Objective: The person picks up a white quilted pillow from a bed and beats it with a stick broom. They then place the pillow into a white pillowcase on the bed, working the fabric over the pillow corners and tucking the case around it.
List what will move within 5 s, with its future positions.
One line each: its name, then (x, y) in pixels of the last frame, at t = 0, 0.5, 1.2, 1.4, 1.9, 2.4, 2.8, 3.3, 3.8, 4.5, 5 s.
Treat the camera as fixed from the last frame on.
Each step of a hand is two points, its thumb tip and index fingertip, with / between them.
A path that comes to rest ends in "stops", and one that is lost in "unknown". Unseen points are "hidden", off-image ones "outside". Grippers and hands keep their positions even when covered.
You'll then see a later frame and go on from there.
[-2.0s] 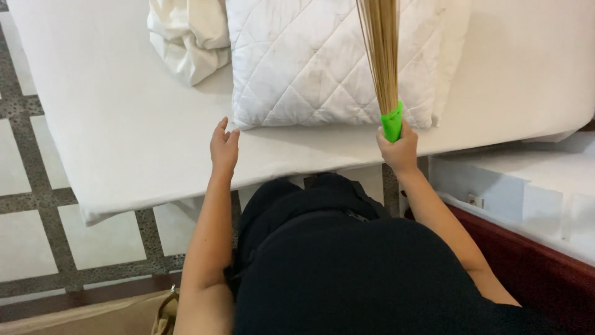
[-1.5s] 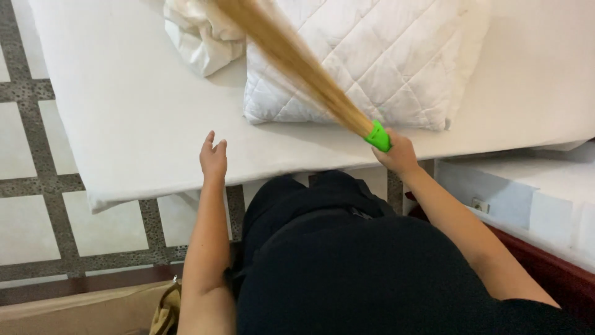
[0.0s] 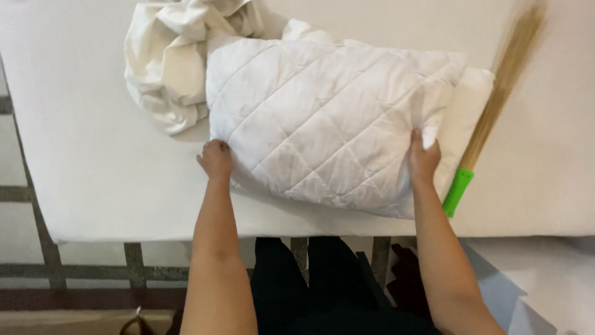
white quilted pillow: (325, 126) (375, 164) (363, 158) (366, 158) (376, 156) stops
white pillowcase: (167, 74) (167, 74) (183, 73) (169, 113) (184, 233) (201, 294) (195, 320) (201, 325) (193, 333) outside (216, 329)
left hand: (225, 145)/(224, 146) (256, 191)/(254, 192) (191, 95)/(192, 101) (146, 186)/(149, 177) (128, 271)/(144, 251) (107, 332)/(90, 317) (240, 313)/(187, 289) (211, 330)/(212, 314) outside/(174, 330) outside (174, 308)/(173, 301)
right hand: (417, 130)/(418, 135) (492, 189)/(502, 195) (391, 157)/(424, 139) (392, 156)/(424, 137) (323, 179)/(336, 140) (217, 277)/(223, 261) (192, 312)/(201, 300) (204, 334)/(202, 315) outside/(207, 326) outside outside

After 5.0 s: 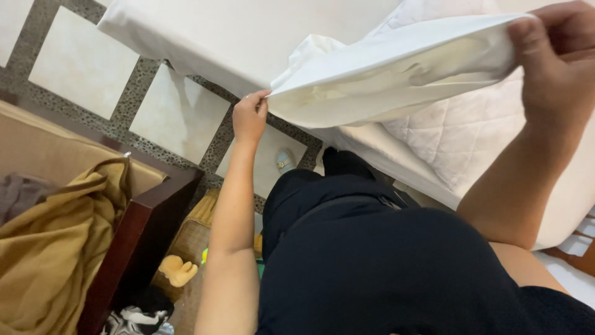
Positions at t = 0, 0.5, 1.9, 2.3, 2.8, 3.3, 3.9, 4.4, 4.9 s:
white pillowcase: (381, 76) (332, 80) (398, 27) outside outside outside outside outside outside
left hand: (264, 99)/(267, 91) (228, 98)/(232, 99) (293, 64)/(291, 52) outside outside outside (287, 33)/(282, 30) (330, 42)/(327, 39) (333, 69)/(335, 71)
right hand: (524, 32)/(522, 29) (443, 67)/(440, 61) outside outside outside outside outside outside outside

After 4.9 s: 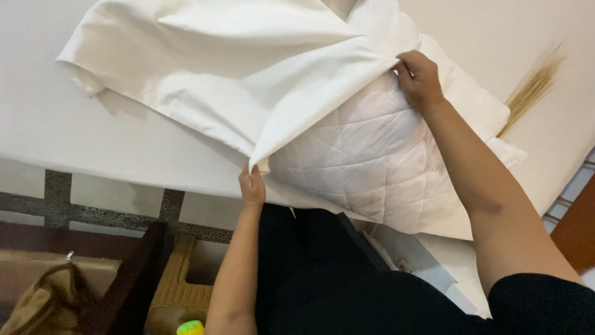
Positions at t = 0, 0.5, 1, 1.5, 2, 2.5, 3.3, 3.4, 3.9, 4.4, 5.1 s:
white quilted pillow: (381, 144) (381, 144) (387, 127) (391, 140) (393, 139) (398, 147) (395, 152) (395, 152) (395, 152) (398, 150) (435, 211)
white pillowcase: (237, 70) (283, 93) (282, 101) (270, 117) (272, 142) (281, 132) (296, 128) (296, 129) (286, 118) (282, 108) (305, 163)
left hand: (255, 164)/(259, 157) (248, 164)/(252, 156) (239, 164)/(243, 154) (288, 192)/(295, 183) (293, 213)/(298, 212) (298, 199)/(293, 200) (305, 199)/(307, 201) (306, 200)/(306, 200) (334, 188)/(330, 187) (325, 151)/(327, 140) (322, 141)/(336, 131)
right hand: (396, 63)/(395, 61) (394, 92)/(391, 87) (288, 168)/(281, 156) (328, 174)/(327, 172) (311, 202)/(306, 183) (340, 178)/(337, 169) (365, 165)/(352, 163) (374, 145)/(355, 141) (403, 102)/(404, 100) (424, 118)/(430, 109) (458, 219)/(459, 209)

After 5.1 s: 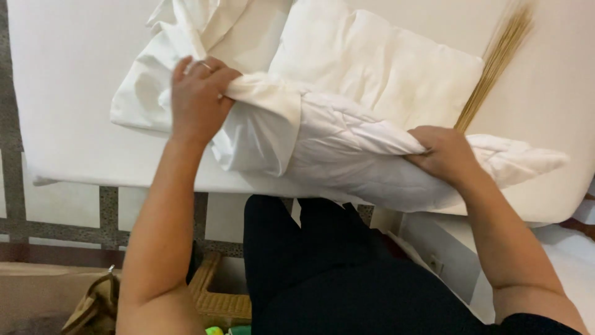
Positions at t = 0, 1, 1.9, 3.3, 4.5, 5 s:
white quilted pillow: (377, 149) (353, 95) (343, 110) (363, 118) stops
white pillowcase: (218, 107) (218, 72) (216, 79) (230, 88) (264, 95) (277, 95)
left hand: (230, 88)/(235, 75) (259, 157)/(247, 136) (256, 135)/(255, 137) (303, 85)/(299, 89) (286, 150)/(287, 149) (249, 150)/(249, 148)
right hand: (402, 153)/(403, 144) (335, 125)/(336, 94) (292, 60)/(298, 48) (304, 91)/(305, 77) (329, 108)/(325, 105) (327, 110)/(320, 99)

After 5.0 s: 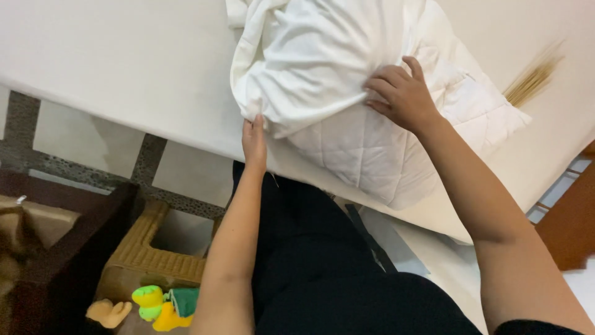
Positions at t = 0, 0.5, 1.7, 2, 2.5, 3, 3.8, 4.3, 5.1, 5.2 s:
white pillowcase: (316, 61) (334, 69) (324, 59) (311, 62) (309, 70) (311, 65) (311, 69) (304, 72) (310, 67) (310, 76)
left hand: (258, 112)/(253, 107) (281, 116)/(277, 104) (273, 112)/(274, 109) (277, 131)/(278, 127) (286, 144)/(269, 140) (263, 127)/(261, 126) (292, 143)/(296, 145) (302, 135)/(300, 127) (335, 153)/(334, 148) (329, 165)/(331, 160)
right hand: (369, 103)/(368, 88) (369, 153)/(365, 149) (279, 118)/(278, 104) (290, 134)/(287, 123) (329, 115)/(329, 114) (284, 128)/(274, 116) (309, 111)/(294, 109) (354, 53)/(335, 51) (382, 39)/(363, 24) (389, 21)/outside

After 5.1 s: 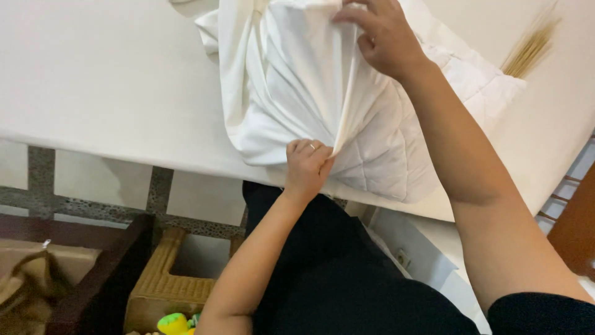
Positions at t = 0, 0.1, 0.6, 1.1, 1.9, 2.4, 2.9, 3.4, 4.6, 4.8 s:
white quilted pillow: (390, 112) (389, 109) (398, 130) (412, 141) (421, 144) (408, 148) (428, 148) (457, 96) (391, 108) (386, 122)
white pillowcase: (293, 79) (295, 88) (282, 118) (295, 127) (299, 128) (302, 129) (286, 107) outside (263, 35) (271, 38)
left hand: (333, 158)/(331, 154) (329, 172)/(330, 166) (263, 107)/(274, 78) (305, 121)/(308, 113) (273, 177)/(268, 166) (246, 170)/(241, 161) (187, 99)/(178, 94) (216, 71)/(211, 40) (342, 108)/(339, 108) (333, 128)/(330, 124)
right hand: (360, 39)/(338, 28) (363, 20)/outside (320, 126)/(318, 93) (359, 122)/(352, 120) (353, 112)/(359, 119) (423, 108)/(434, 83) (498, 134)/(515, 137) (486, 180)/(489, 186) (396, 90)/(399, 82) (379, 54)/(378, 49)

